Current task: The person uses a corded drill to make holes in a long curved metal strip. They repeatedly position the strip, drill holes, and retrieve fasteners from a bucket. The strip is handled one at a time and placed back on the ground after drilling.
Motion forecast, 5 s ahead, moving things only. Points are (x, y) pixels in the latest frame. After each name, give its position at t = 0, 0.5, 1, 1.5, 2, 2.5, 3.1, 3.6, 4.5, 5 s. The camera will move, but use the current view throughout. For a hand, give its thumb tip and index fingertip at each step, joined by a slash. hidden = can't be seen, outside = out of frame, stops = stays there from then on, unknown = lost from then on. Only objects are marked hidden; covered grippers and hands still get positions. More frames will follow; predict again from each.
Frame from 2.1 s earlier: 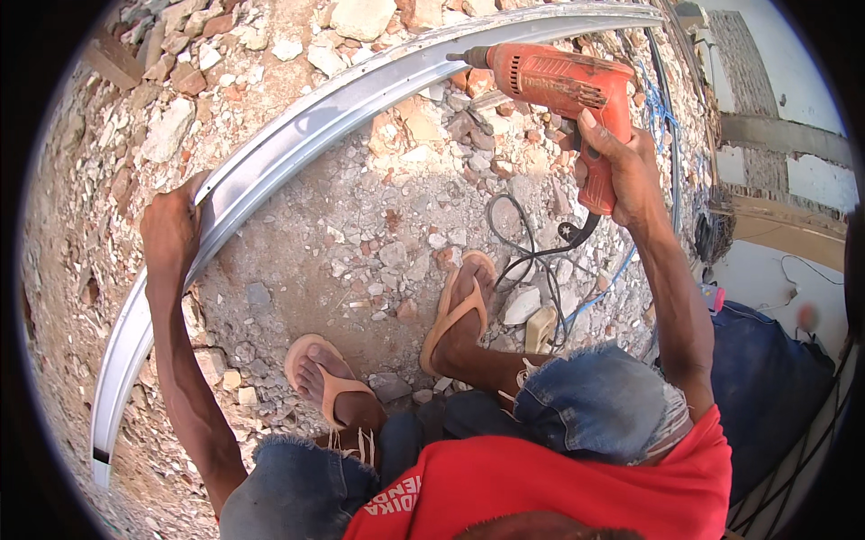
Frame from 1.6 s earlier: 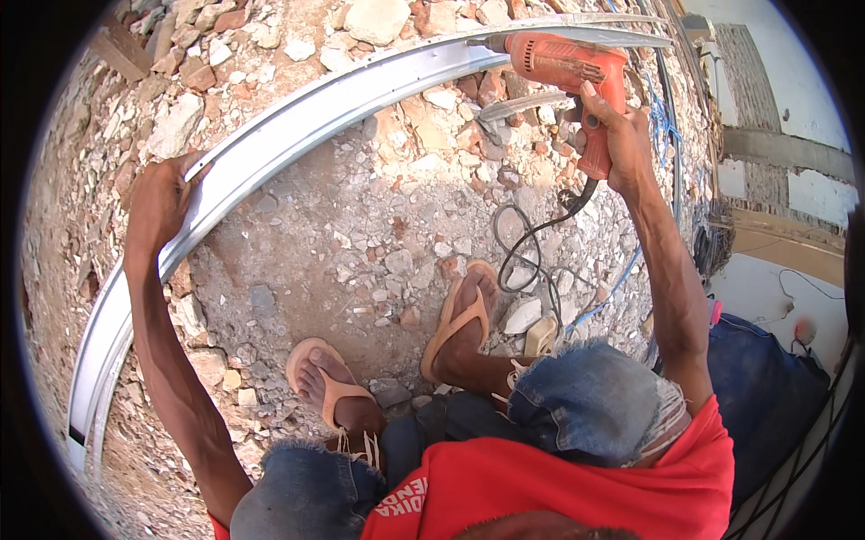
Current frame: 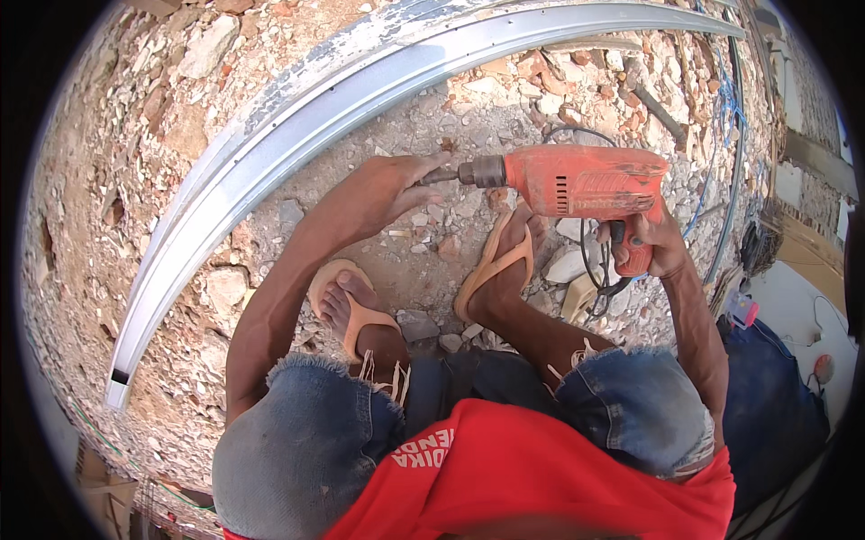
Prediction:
orange corded drill: (592, 182) (532, 214) (572, 142) (522, 126) (462, 114) (463, 121) (483, 132) stops
shiny silver metal strip: (318, 117) (318, 117) (318, 117) (318, 117) (318, 117) (318, 117) (376, 84) (295, 153) (193, 162) outside
left hand: (435, 209)/(451, 156) (409, 236)/(420, 223) (420, 199)/(414, 181) (422, 213)/(421, 211) (249, 461)/(250, 455) (196, 420)/(183, 430) (218, 211)/(201, 170) (224, 217)/(212, 179) (127, 377)/(97, 360) (216, 226)/(165, 191)
right hand: (641, 216)/(609, 189) (597, 223)/(573, 210) (628, 153)/(593, 164) (586, 126)/(549, 146) (515, 83)/(507, 110) (522, 147)/(525, 145) (567, 87)/(567, 97) outside/(589, 13) outside (231, 126)/(229, 49)

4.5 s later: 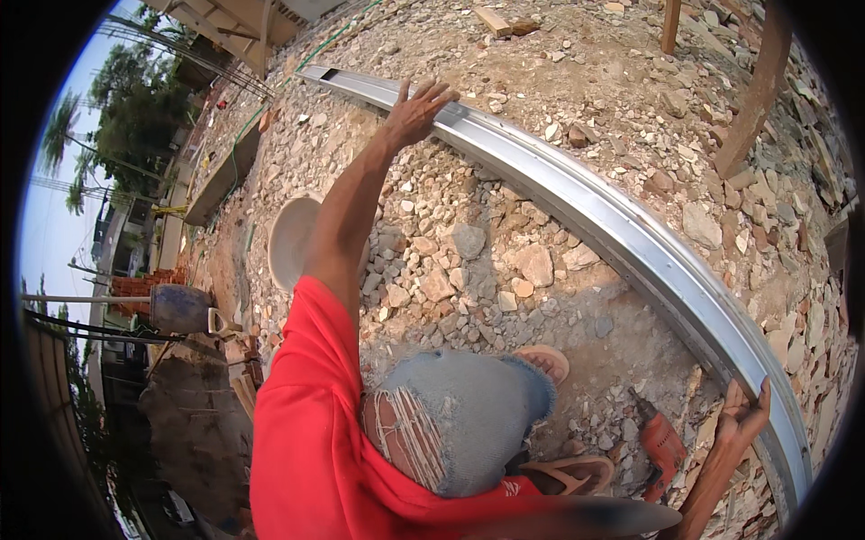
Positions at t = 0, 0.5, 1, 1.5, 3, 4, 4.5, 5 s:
orange corded drill: (662, 443) (662, 443) (662, 443) (662, 443) hidden (636, 513) (694, 375) (687, 420)
shiny silver metal strip: (642, 246) (742, 234) stops
metal strip with peeling paint: (635, 277) (635, 277) (683, 340) (723, 341) outside stops
left hand: (433, 126)/(455, 95) (586, 259)/(619, 216) (574, 252)/(611, 224) (454, 142)/(465, 99) unknown
right hand: (767, 376)/(757, 368) (682, 293)/(713, 269) (726, 427)/(754, 391) (699, 330)/(720, 292) (651, 202)/(672, 173) (608, 508)/(616, 522) outside outside

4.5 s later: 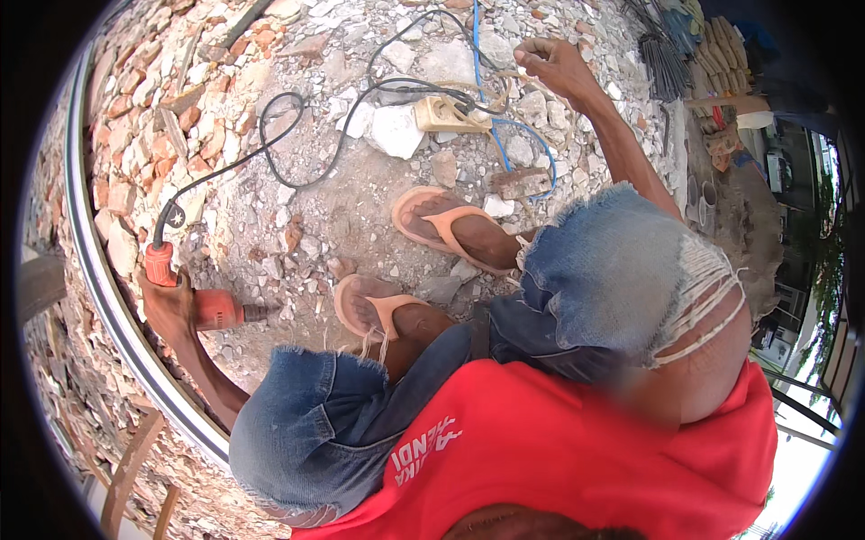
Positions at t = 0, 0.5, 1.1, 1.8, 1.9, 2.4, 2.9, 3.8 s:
orange corded drill: (200, 308) (207, 265) (207, 265) (207, 265) (207, 265) (207, 265) (207, 265) (172, 288)
cream power strip: (450, 115) (450, 115) (433, 133) (409, 157) (421, 163) (511, 146) (529, 106) hidden
black power plug with cord: (464, 107) (463, 105) (508, 68) (547, 36) (564, 27) outside (549, 13) (490, 56)
left hand: (181, 266)/(148, 262) (213, 196)/(184, 161) (484, 150)/(452, 99) (411, 135)/(399, 146) (414, 136)/(414, 154) (519, 124)/(510, 147) (346, 229)/(329, 200) (198, 316)/(193, 297)
right hand: (510, 55)/(512, 54) (460, 101)/(472, 100) (509, 50)/(504, 89) (609, 23)/(592, 41) (593, 4)/(594, 18) outside outside (482, 91)/(477, 81)

